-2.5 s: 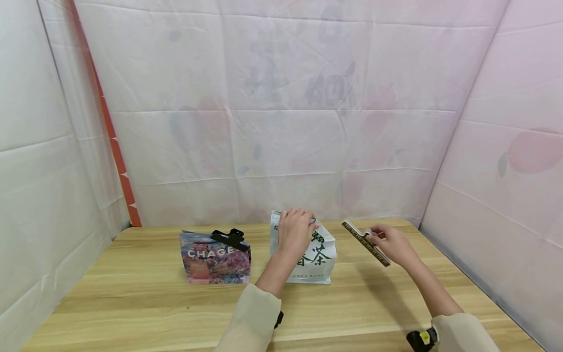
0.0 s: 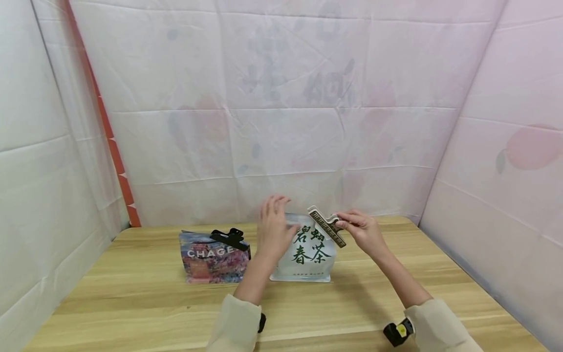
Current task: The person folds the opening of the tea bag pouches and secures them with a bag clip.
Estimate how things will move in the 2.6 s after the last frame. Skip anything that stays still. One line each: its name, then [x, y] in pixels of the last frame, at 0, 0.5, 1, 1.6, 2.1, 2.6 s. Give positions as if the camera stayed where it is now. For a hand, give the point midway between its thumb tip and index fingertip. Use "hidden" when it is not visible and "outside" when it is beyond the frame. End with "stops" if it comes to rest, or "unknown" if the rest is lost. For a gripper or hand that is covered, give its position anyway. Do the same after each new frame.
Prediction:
left hand: [304, 214] [290, 226] [291, 228] stops
right hand: [347, 222] [345, 222] [340, 222] [337, 222] [335, 221] unknown

